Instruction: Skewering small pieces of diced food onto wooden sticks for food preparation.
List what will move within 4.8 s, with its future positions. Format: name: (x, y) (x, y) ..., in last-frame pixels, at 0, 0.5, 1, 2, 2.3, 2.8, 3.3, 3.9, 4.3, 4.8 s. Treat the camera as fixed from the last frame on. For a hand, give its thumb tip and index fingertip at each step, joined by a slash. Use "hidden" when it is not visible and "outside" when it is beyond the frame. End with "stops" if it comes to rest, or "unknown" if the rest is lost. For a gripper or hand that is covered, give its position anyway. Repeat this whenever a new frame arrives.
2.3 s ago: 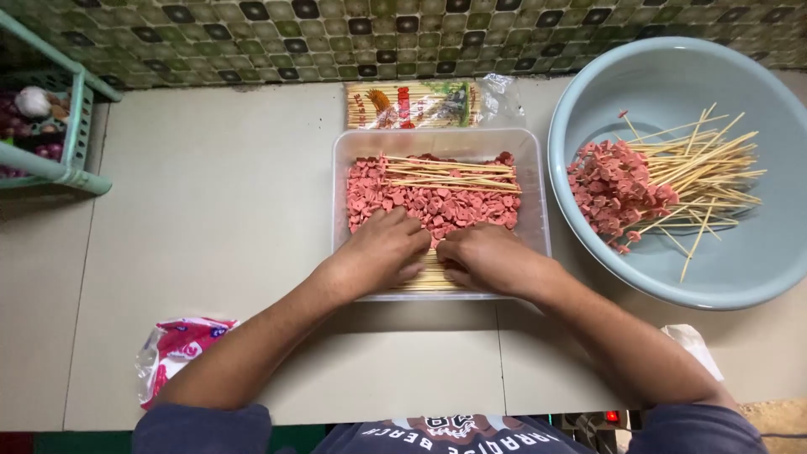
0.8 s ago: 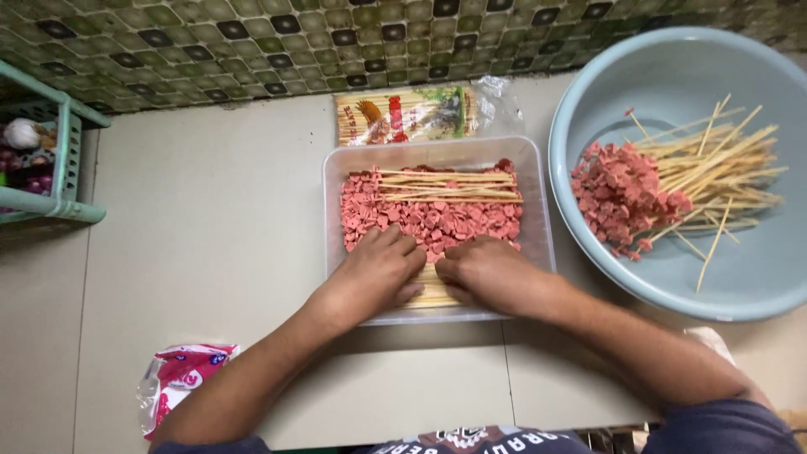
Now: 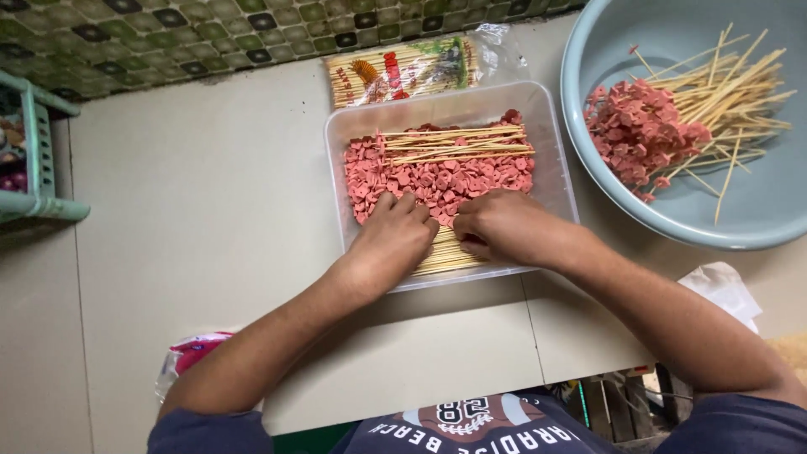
bamboo skewer: hidden hidden hidden (465, 203) (487, 202) (494, 196) (498, 195) stops
left hand: (427, 244)/(426, 232) (427, 241)/(426, 233) (437, 239)/(431, 226) (413, 227)/(409, 211) (427, 220)/(427, 215) (405, 234)/(402, 208) (401, 223)/(401, 204) (399, 190)/(406, 172) (404, 191)/(409, 175) (413, 200)/(415, 184)
right hand: (468, 248)/(470, 241) (472, 243)/(470, 235) (464, 233)/(468, 228) (470, 206)/(466, 204) (464, 213)/(448, 201) (471, 208)/(457, 202) (471, 208)/(462, 202) (478, 190)/(462, 183) (479, 194)/(463, 187) (472, 197)/(458, 191)

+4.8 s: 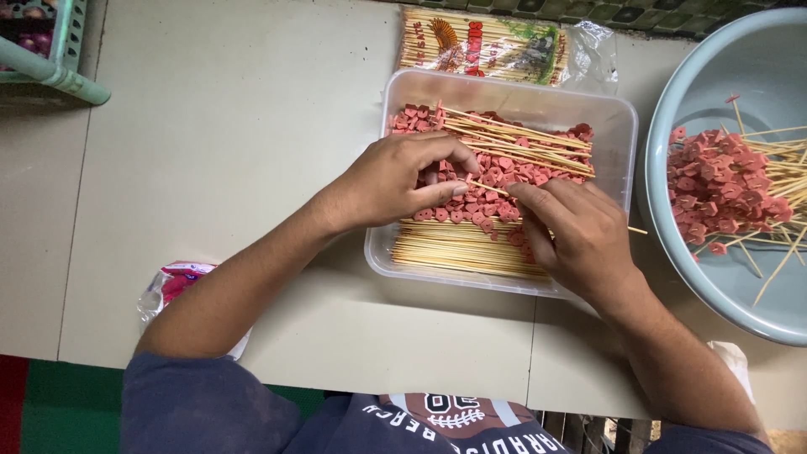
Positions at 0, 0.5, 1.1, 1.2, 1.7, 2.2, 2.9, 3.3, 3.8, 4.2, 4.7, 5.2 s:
bamboo skewer: (555, 206) (556, 203) (532, 174) (531, 171) (524, 157) (514, 149) (513, 150) hidden hidden hidden hidden hidden
pink sausage slice: (468, 179) (466, 174) (444, 158) (444, 152) (447, 139) (437, 135) hidden hidden hidden hidden hidden hidden
left hand: (464, 190)/(472, 172) (459, 179)/(461, 165) (433, 165)/(430, 155) (432, 158)/(427, 147) (438, 148)/(434, 137) (427, 138)/(423, 133) (430, 137)/(428, 125) (477, 230)/(475, 215) (455, 247)/(460, 225) (441, 257)/(451, 224) (437, 238)/(445, 224) (435, 225)/(442, 223)
right hand: (524, 204)/(512, 194) (529, 199)/(517, 189) (547, 175)/(540, 169) (548, 176)/(541, 167) (550, 175)/(542, 157) (538, 180)/(529, 151) (538, 185)/(528, 154) (518, 225)/(504, 218) (498, 240)/(498, 228) (499, 256)/(490, 239) stops

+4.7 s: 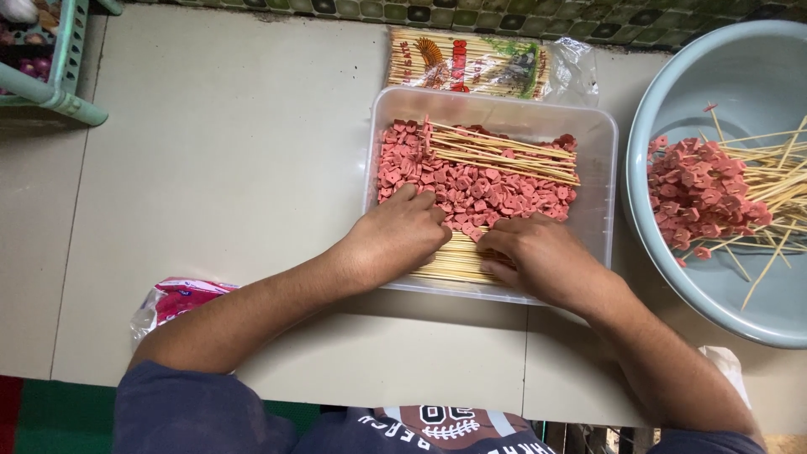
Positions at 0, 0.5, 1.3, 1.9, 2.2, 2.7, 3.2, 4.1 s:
bamboo skewer: hidden hidden hidden hidden hidden (513, 196) (545, 223) (549, 223)
left hand: (429, 249)/(436, 234) (427, 236)/(433, 234) (428, 233)/(434, 234) (428, 235)/(433, 232) (444, 234)/(446, 223) (452, 180)/(451, 173) (444, 203)/(455, 192) (433, 198)/(441, 194)
right hand: (488, 269)/(481, 249) (491, 268)/(484, 245) (490, 266)/(481, 248) (489, 267)/(482, 248) (490, 259)/(488, 243) (522, 204)/(514, 190) (506, 220)/(492, 207) (507, 218)/(494, 206)

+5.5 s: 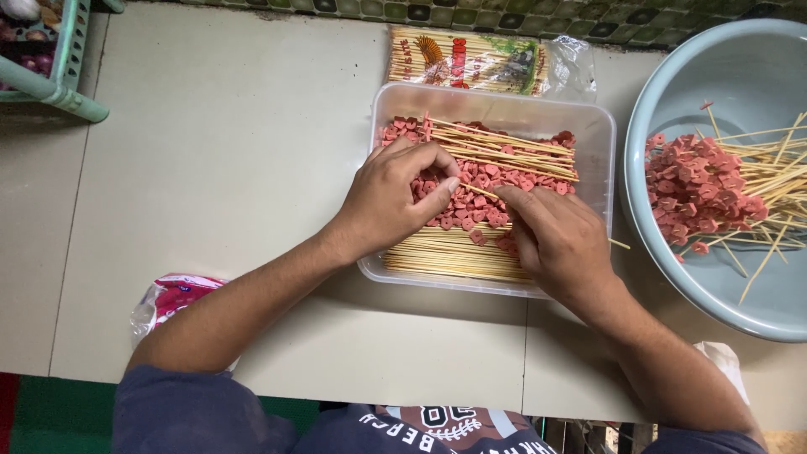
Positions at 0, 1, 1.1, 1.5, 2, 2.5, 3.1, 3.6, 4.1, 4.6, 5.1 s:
bamboo skewer: (543, 214) (545, 216) (545, 214) (535, 201) (509, 166) (503, 167) (502, 165) hidden hidden hidden hidden
pink sausage slice: (455, 180) (459, 186) (460, 184) (448, 172) (427, 151) (427, 157) hidden hidden hidden hidden hidden
left hand: (454, 186)/(454, 177) (454, 195)/(454, 183) (454, 193)/(454, 182) (443, 177)/(445, 168) (424, 156)/(421, 153) (418, 159)/(416, 154) (417, 160)/(419, 149) (451, 250)/(453, 233) (433, 264)/(431, 247) (426, 258)/(431, 233) (425, 238)/(428, 234)
right hand: (515, 212)/(499, 195) (511, 212)/(496, 195) (510, 210)/(497, 195) (517, 199)/(501, 184) (534, 179)/(518, 160) (520, 187)/(511, 172) (512, 192)/(510, 174) (496, 237)/(489, 224) (485, 268)/(478, 255) (491, 272)/(482, 253) (492, 263)/(492, 257)

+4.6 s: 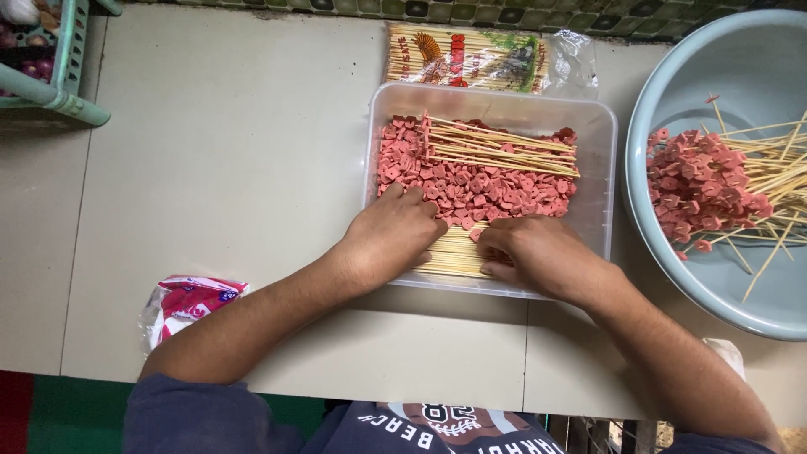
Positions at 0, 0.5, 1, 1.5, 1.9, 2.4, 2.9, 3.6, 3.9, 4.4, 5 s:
bamboo skewer: hidden hidden hidden hidden (512, 204) (556, 225) stops
left hand: (426, 257)/(431, 232) (425, 237)/(429, 233) (425, 245)/(428, 232) (439, 233)/(435, 224) (441, 185)/(447, 185) (438, 216)/(444, 197) (425, 212)/(432, 204) (449, 211)/(451, 191) (451, 215)/(455, 193) (456, 216)/(462, 197) (454, 217)/(453, 198)
right hand: (491, 270)/(482, 251) (493, 261)/(492, 255) (493, 262)/(491, 254) (485, 251)/(485, 243) (508, 208)/(504, 194) (499, 217)/(492, 208) (496, 215)/(488, 210) (504, 213)/(494, 205) (501, 215)/(493, 208) stops

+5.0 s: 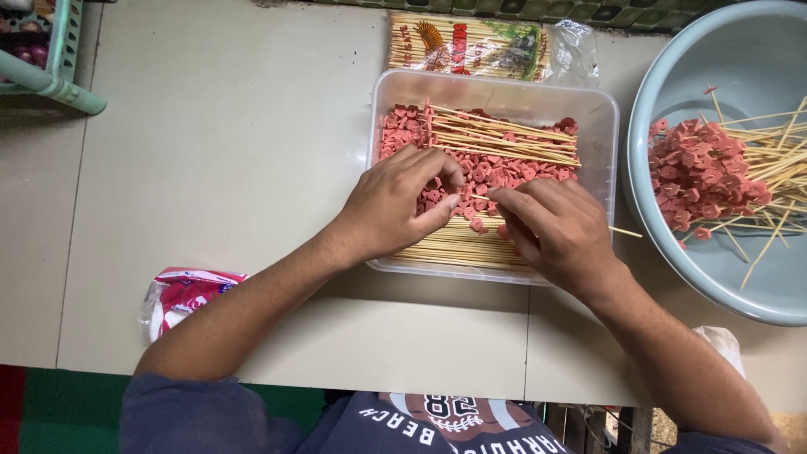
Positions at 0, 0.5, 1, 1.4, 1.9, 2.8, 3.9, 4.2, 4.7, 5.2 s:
bamboo skewer: (552, 214) (549, 213) (501, 158) (500, 149) (500, 151) (504, 158) stops
pink sausage slice: (462, 193) (460, 198) (415, 136) (417, 127) (422, 126) hidden hidden hidden hidden hidden
left hand: (458, 204)/(457, 186) (452, 207)/(449, 196) (407, 144)/(407, 136) (410, 131)/(407, 121) (414, 125)/(410, 121) (427, 134)/(427, 129) (437, 245)/(441, 218) (434, 234)/(441, 215) (435, 215)/(441, 214) (434, 206)/(440, 210)
right hand: (502, 202)/(494, 199) (501, 204)/(492, 200) (528, 168)/(518, 157) (531, 161)/(519, 145) (523, 161)/(518, 132) (520, 167)/(519, 137) (485, 243)/(480, 228) (488, 240)/(479, 223) (480, 229)/(481, 222) (488, 206)/(486, 195)

